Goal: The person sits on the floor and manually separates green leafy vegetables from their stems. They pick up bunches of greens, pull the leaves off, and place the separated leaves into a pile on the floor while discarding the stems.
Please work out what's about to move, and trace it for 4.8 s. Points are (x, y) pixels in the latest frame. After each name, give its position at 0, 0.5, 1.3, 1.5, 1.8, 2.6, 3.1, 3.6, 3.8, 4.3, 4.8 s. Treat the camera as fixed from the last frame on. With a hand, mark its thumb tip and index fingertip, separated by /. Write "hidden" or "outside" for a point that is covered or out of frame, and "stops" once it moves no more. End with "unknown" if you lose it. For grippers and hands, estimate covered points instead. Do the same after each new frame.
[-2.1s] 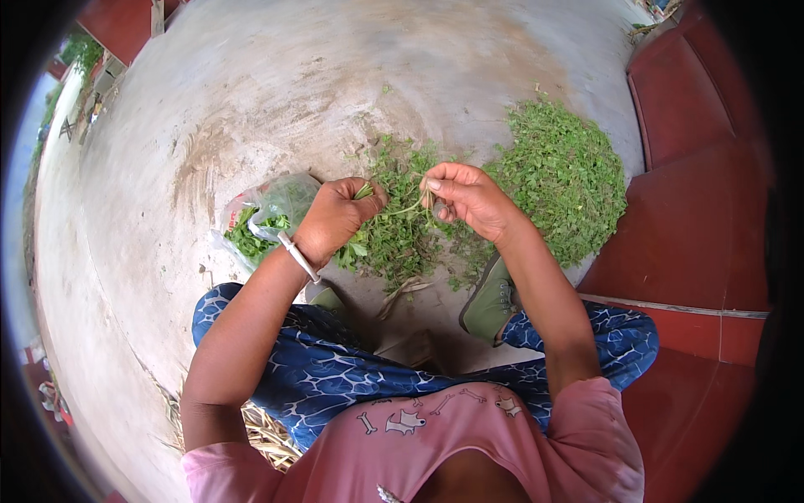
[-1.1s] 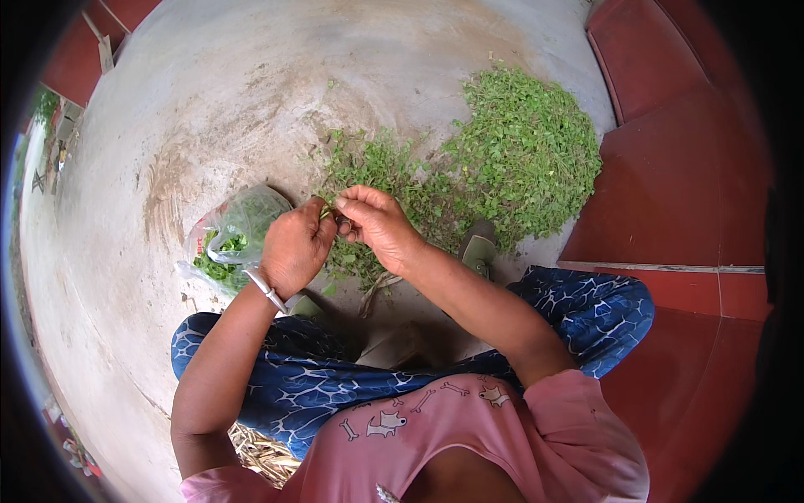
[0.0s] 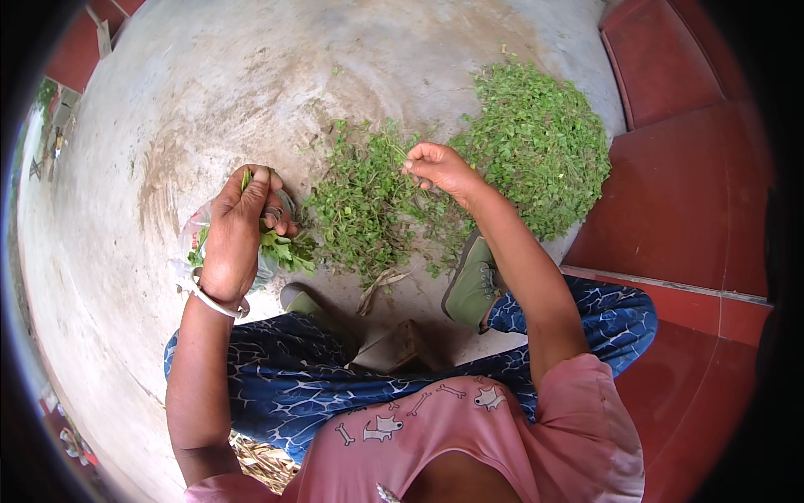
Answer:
bunch of leafy greens: (274, 236) (267, 240) (303, 202) (311, 200) (327, 210) (345, 223) (267, 223) (282, 213) (298, 204) (320, 239) (319, 248)
leafy green sprig: hidden (424, 187) (372, 186) (377, 211) (373, 207) (383, 214) (410, 193) (438, 179) (405, 210) (350, 224) (352, 226)
left hand: (265, 170)/(278, 187) (275, 175)/(279, 199) (323, 204)/(321, 204) (332, 202)/(332, 197) (353, 217)/(348, 209) (352, 226)/(352, 218) (278, 158)/(292, 169) (286, 159)/(297, 172) (314, 174)/(319, 187) (330, 197)/(337, 198) (337, 207)/(344, 208)
right hand: (406, 165)/(408, 167) (425, 195)/(430, 189) (406, 185)/(403, 185) (407, 198)/(402, 198) (401, 195)/(397, 195) (394, 188)/(386, 184) (425, 169)/(419, 159) (422, 171)/(412, 167) (396, 186)/(389, 179) (347, 190)/(336, 188) (344, 194)/(338, 196)

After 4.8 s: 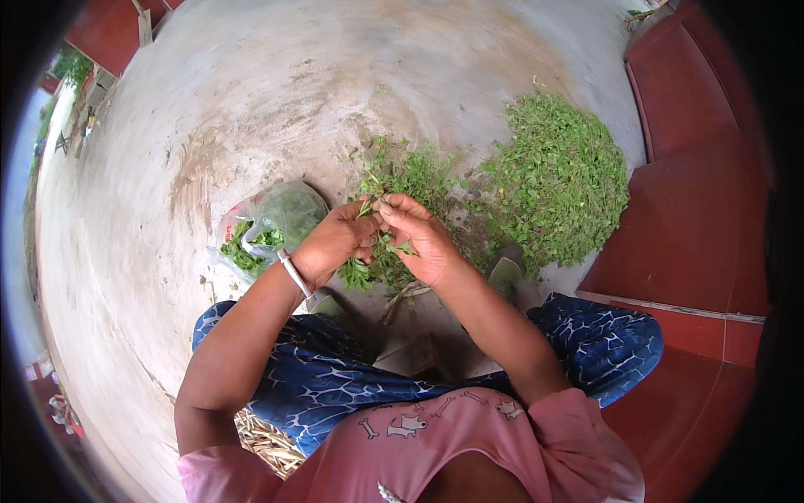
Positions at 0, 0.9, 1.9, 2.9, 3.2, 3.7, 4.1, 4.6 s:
bunch of leafy greens: (359, 251) (342, 222) (328, 225) (367, 252) (367, 251) (364, 255) (358, 264) (368, 267)
leafy green sprig: hidden hidden (474, 178) (412, 229) (401, 237) (392, 226) stops
left hand: (380, 215)/(386, 217) (339, 179)/(347, 190) (356, 198)/(350, 207) (394, 199)/(400, 214) (397, 212)/(397, 215) (394, 216)/(397, 221) (394, 234)/(392, 243) (402, 239)/(403, 246)
right hand: (388, 204)/(382, 206) (523, 235)/(518, 224) (479, 175)/(487, 166) (411, 238)/(403, 223) (413, 247)/(401, 230) (407, 214)/(402, 207) (400, 235)/(399, 234) (403, 229)/(403, 230)

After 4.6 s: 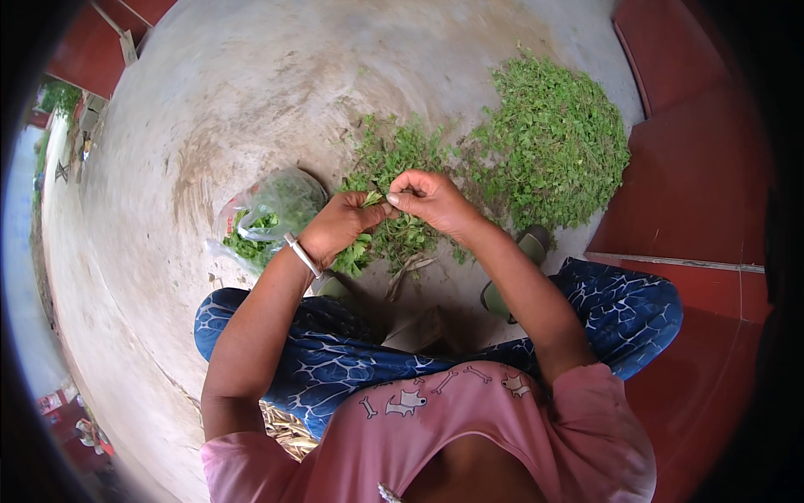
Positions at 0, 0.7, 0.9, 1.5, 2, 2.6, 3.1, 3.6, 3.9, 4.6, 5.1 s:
bunch of leafy greens: (359, 239) (359, 220) (353, 210) (349, 204) (344, 208) (378, 219) (367, 236) (381, 216) (373, 212) (346, 195) (360, 201)
leafy green sprig: hidden hidden hidden hidden (495, 160) (385, 181) (381, 219) (395, 183) (381, 190) hidden hidden
left hand: (390, 208)/(393, 215) (371, 186)/(378, 189) (359, 177)/(368, 179) (351, 187)/(355, 179) (355, 176)/(358, 173) (390, 186)/(401, 193) (380, 179)/(391, 196) (396, 194)/(396, 195) (383, 199)/(380, 206) (344, 162)/(348, 168) (357, 156)/(362, 166)
right hand: (390, 198)/(391, 199) (397, 180)/(394, 186) (392, 199)/(380, 189) (492, 187)/(489, 171) (496, 156)/(495, 157) (454, 120)/(440, 132) (391, 227)/(384, 220) (409, 172)/(406, 155) (388, 189)/(388, 186) (432, 195)/(432, 175) (524, 200)/(523, 185)

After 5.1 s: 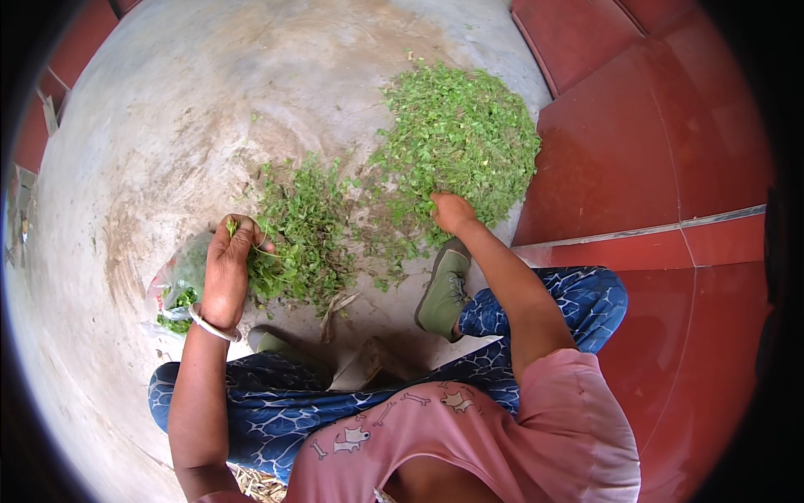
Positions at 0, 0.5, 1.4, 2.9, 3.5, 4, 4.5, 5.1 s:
bunch of leafy greens: (260, 264) (257, 257) (242, 260) (305, 259) (296, 253) (306, 264) (300, 253) (299, 288)
leafy green sprig: (431, 205) (395, 163) (384, 225) (320, 231) (332, 238) (328, 253) (326, 261) (308, 252)
left hand: (248, 221)/(256, 228) (247, 220)/(252, 225) (259, 232)/(251, 242) (330, 256)/(325, 251) (312, 248)/(310, 245) (323, 257)/(324, 248) (301, 246)/(305, 243) (292, 240)/(300, 239)
right hand: (436, 213)/(433, 198) (433, 147)/(424, 144) (396, 235)/(391, 231) (336, 221)/(335, 226) (354, 232)/(353, 239) (342, 245)/(343, 255) (338, 251)/(339, 259) (322, 223)/(317, 231)

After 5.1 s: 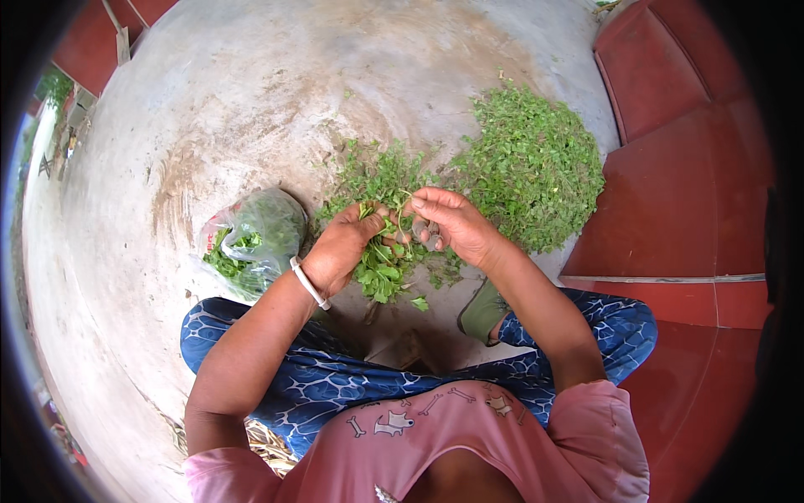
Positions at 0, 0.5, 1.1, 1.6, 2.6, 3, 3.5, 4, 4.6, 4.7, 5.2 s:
bunch of leafy greens: (379, 258) (371, 260) (365, 262) (330, 227) (340, 226) (340, 225) (364, 221) (385, 240) (340, 211) (338, 208) (342, 222)
leafy green sprig: (397, 226) (390, 217) (389, 209) hidden hidden hidden hidden hidden hidden hidden hidden
leafy green sprig: hidden hidden hidden hidden (440, 229) (450, 222) (453, 197) (415, 223) (368, 215) hidden hidden
left hand: (386, 211)/(392, 212) (383, 218)/(394, 217) (371, 221)/(380, 213) (326, 185)/(333, 184) (363, 193)/(352, 199) (362, 194)/(354, 201) (384, 204)/(382, 203) (409, 223)/(409, 216) (350, 187)/(354, 192) (342, 181)/(347, 186) (349, 190)/(346, 195)
right hand: (418, 203)/(408, 210) (406, 198)/(396, 206) (406, 201)/(397, 209) (402, 143)/(405, 141) (448, 242)/(443, 236) (459, 225)/(460, 219) (493, 185)/(488, 184) (438, 216)/(434, 221) (401, 180)/(395, 185) (407, 151)/(405, 145) (457, 225)/(459, 220)

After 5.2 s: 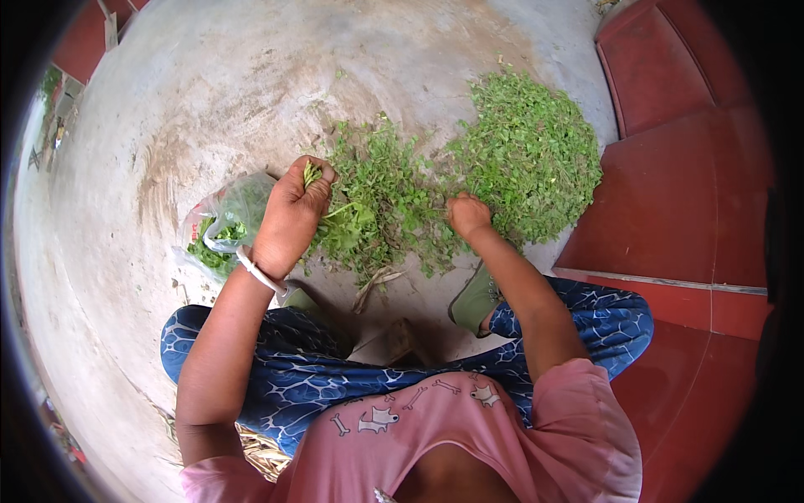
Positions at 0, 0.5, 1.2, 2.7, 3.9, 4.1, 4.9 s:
bunch of leafy greens: (327, 211) (361, 224) (354, 233) (369, 234) (322, 202) (332, 211) (359, 224)
leafy green sprig: (446, 207) (400, 203) (361, 183) hidden hidden hidden hidden
leafy green sprig: hidden hidden hidden (437, 212) (345, 196) (354, 203) hidden
left hand: (334, 176)/(331, 182) (364, 207)/(371, 199) (349, 204)/(359, 198) (387, 200)/(381, 198) (310, 158)/(318, 160) (320, 159)/(326, 165) (363, 200)/(356, 189)
right hand: (450, 212)/(451, 206) (421, 204)/(422, 209) (438, 192)/(432, 190) (454, 199)/(455, 199) (396, 177)/(398, 182) (447, 246)/(451, 251) (417, 221)/(416, 217)

